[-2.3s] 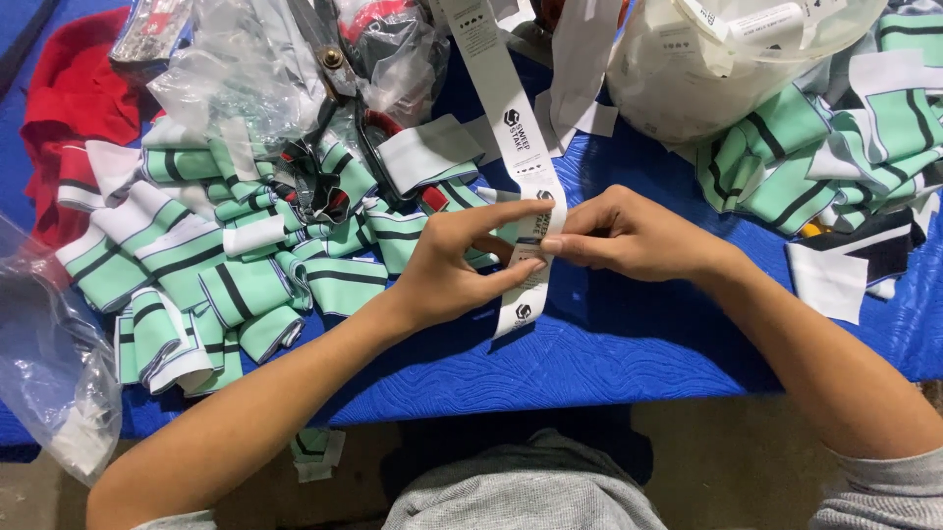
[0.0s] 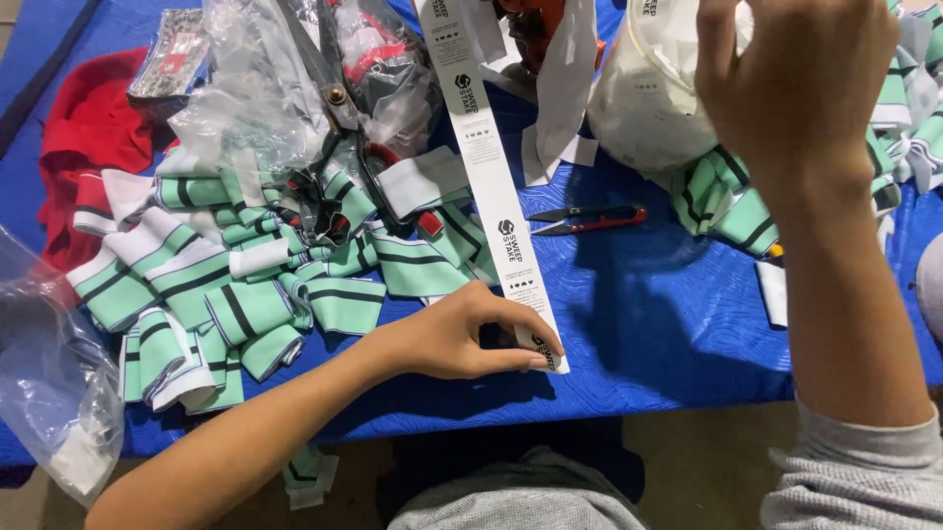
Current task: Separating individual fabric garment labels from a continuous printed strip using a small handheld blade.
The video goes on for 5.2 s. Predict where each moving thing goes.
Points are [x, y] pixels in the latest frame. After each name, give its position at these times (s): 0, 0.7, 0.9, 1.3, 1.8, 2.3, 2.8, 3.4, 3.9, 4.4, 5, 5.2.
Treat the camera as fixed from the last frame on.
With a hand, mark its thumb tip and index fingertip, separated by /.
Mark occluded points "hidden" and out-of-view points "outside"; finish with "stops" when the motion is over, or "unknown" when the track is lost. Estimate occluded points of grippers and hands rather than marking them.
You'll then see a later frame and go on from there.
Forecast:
long white printed label strip: [494, 188] [466, 162] [477, 153] [480, 175] [468, 177] [476, 177] [493, 188] [479, 170] [477, 177] [491, 169] [481, 173] [459, 178]
red and black thread snips: [589, 219] [589, 219] [589, 219] [589, 219] [589, 219] [589, 219] [580, 220] [567, 218] [563, 277] [575, 222] [566, 248] [567, 258]
left hand: [543, 365]/[561, 354] [529, 313]/[524, 246] [470, 218]/[456, 174] [466, 208]/[445, 158] [467, 204]/[464, 167] [490, 228]/[495, 198] [515, 283]/[499, 189] [472, 218]/[454, 150] [479, 217]/[456, 152] [515, 283]/[494, 175] [502, 250]/[506, 227] [458, 202]/[458, 174]
right hand: outside [500, 252]/[510, 264] [512, 243]/[514, 250] [494, 303]/[480, 299] [494, 326]/[470, 320] [522, 283]/[526, 287] [588, 228]/[580, 205] [533, 242]/[528, 235] [517, 298]/[526, 301] [519, 250]/[521, 254] [518, 286]/[529, 290] [520, 282]/[523, 280]

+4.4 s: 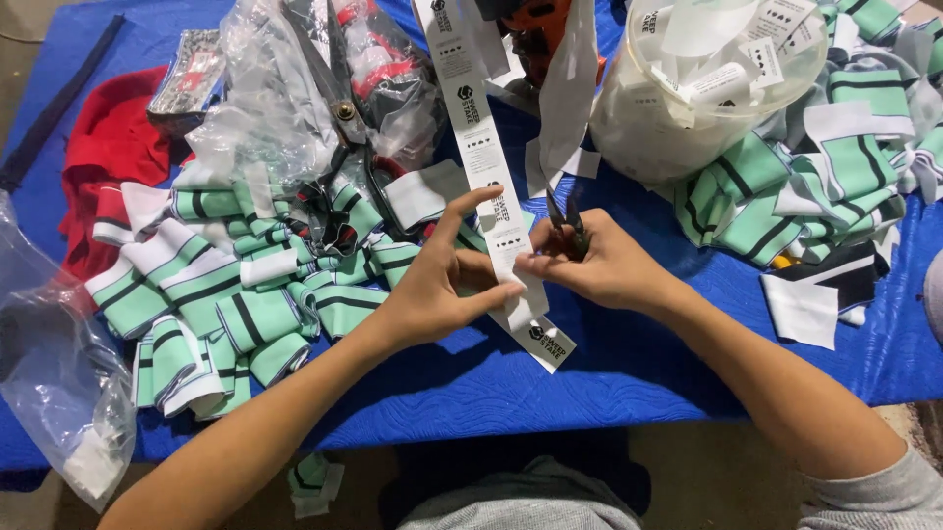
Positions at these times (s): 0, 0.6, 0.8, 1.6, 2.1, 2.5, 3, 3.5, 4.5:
long white printed label strip: [492, 180] [483, 184] [461, 189] [494, 218] [480, 219] [487, 222] [494, 223] stops
red and black thread snips: [569, 231] [560, 256] [562, 265] [544, 213] [539, 226] [537, 244] [538, 256] [517, 253] [520, 248]
left hand: [516, 291]/[495, 185] [503, 259]/[506, 237] [460, 212]/[460, 185] [515, 288]/[522, 244] [492, 251]/[496, 221] [497, 266]/[504, 222] [504, 271]/[512, 221] stops
right hand: [520, 259]/[522, 263] [519, 294]/[530, 298] [521, 291]/[524, 288] [543, 217]/[527, 244] [559, 216]/[522, 239] [553, 239]/[523, 241] [553, 252]/[530, 257] [528, 247]/[576, 282] [527, 245]/[578, 265]

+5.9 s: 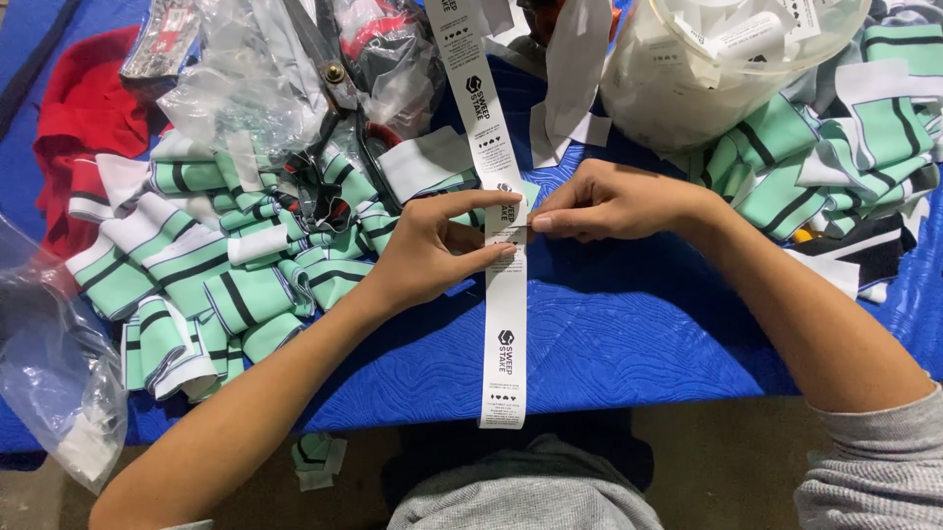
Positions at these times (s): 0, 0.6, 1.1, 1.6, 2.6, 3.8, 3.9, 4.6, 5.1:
long white printed label strip: [504, 203] [504, 203] [505, 203] [504, 203] [505, 202] [464, 94] [466, 93] [468, 93] [467, 85]
red and black thread snips: [528, 227] [526, 225] [525, 226] [522, 226] [515, 229] [564, 188] [561, 181] [619, 160] [619, 160]
cut white garment label piece: hidden hidden hidden hidden hidden [515, 308] [517, 306] [529, 281] [535, 278]
left hand: [509, 256]/[520, 194] [510, 255]/[520, 195] [511, 255]/[522, 194] [511, 253]/[523, 194] [512, 255]/[524, 196] [490, 205]/[479, 154] [488, 200]/[479, 157] [507, 222]/[507, 181] [506, 217]/[511, 187]
right hand: [529, 227]/[579, 257] [529, 228]/[576, 257] [526, 229]/[574, 255] [529, 229]/[574, 254] [520, 231]/[571, 257] [532, 196]/[534, 165] [524, 204]/[541, 181] [520, 213]/[510, 189] [518, 219]/[509, 198]

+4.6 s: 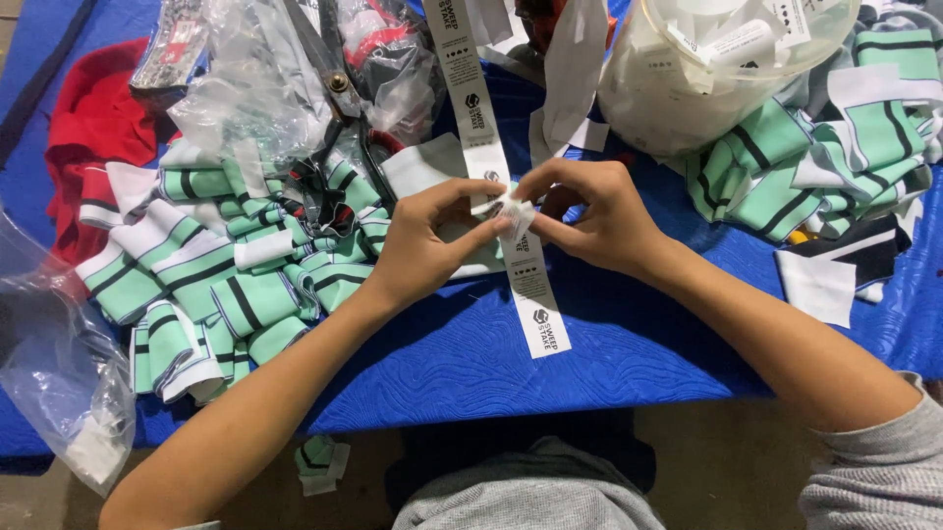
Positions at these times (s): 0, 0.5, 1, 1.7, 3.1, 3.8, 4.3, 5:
cut white garment label piece: [530, 283] [536, 279] [532, 248] [534, 244] [502, 210] [736, 26] hidden hidden
left hand: [508, 224]/[508, 185] [507, 220]/[512, 190] [525, 245]/[515, 186] [494, 205]/[497, 193] [489, 203]/[480, 156] [521, 242]/[527, 202] [526, 261]/[534, 222] [515, 246]/[520, 226]
right hand: [521, 216]/[511, 193] [519, 222]/[510, 202] [520, 193]/[532, 200] [511, 216]/[525, 181] [498, 240]/[488, 198] [739, 16]/[761, 16] [742, 42]/[733, 90] [699, 59]/[711, 78]

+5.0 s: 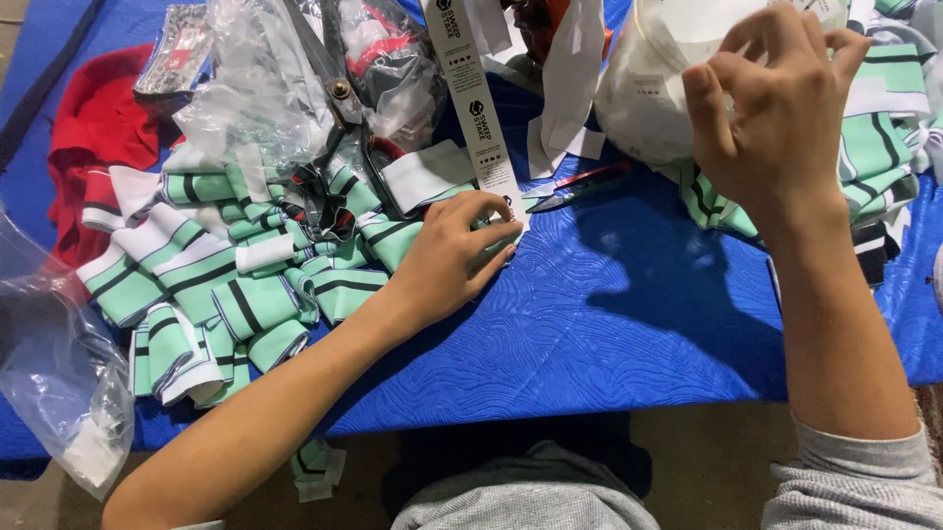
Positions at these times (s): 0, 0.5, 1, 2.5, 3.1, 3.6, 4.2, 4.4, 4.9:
long white printed label strip: [474, 106] [469, 111] [475, 113] [482, 160] [473, 185] [475, 198] stops
red and black thread snips: [579, 185] [579, 185] [579, 185] [554, 188] [562, 273] [549, 299] [534, 301] stops
left hand: [512, 250]/[518, 231] [504, 228]/[507, 221] [480, 201]/[468, 176] [513, 270]/[508, 218] [503, 314]/[507, 280] [512, 315]/[524, 271] [514, 321]/[530, 274] stops
right hand: [691, 71]/[703, 88] [682, 95]/[731, 46] [509, 220]/[503, 216] [566, 199]/[564, 177] [575, 262]/[563, 294] [550, 297]/[600, 328] [542, 305]/[597, 327] stops

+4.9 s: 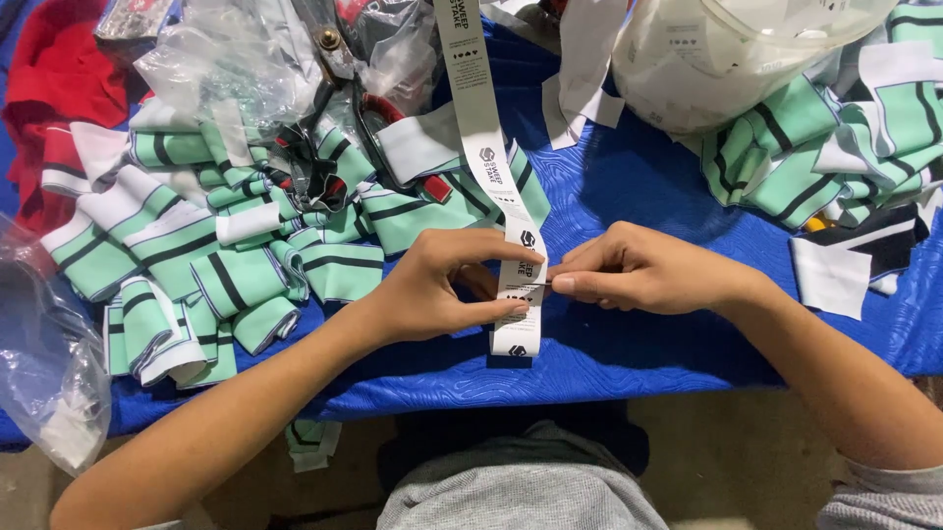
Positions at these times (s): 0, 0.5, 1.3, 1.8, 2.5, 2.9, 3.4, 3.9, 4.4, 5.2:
right hand: [552, 286]/[610, 314] [553, 284]/[607, 313] [553, 285]/[605, 315] [551, 287]/[606, 315] [547, 289]/[606, 318] [545, 289]/[605, 317] [542, 292]/[603, 320] [538, 290]/[598, 318] stops

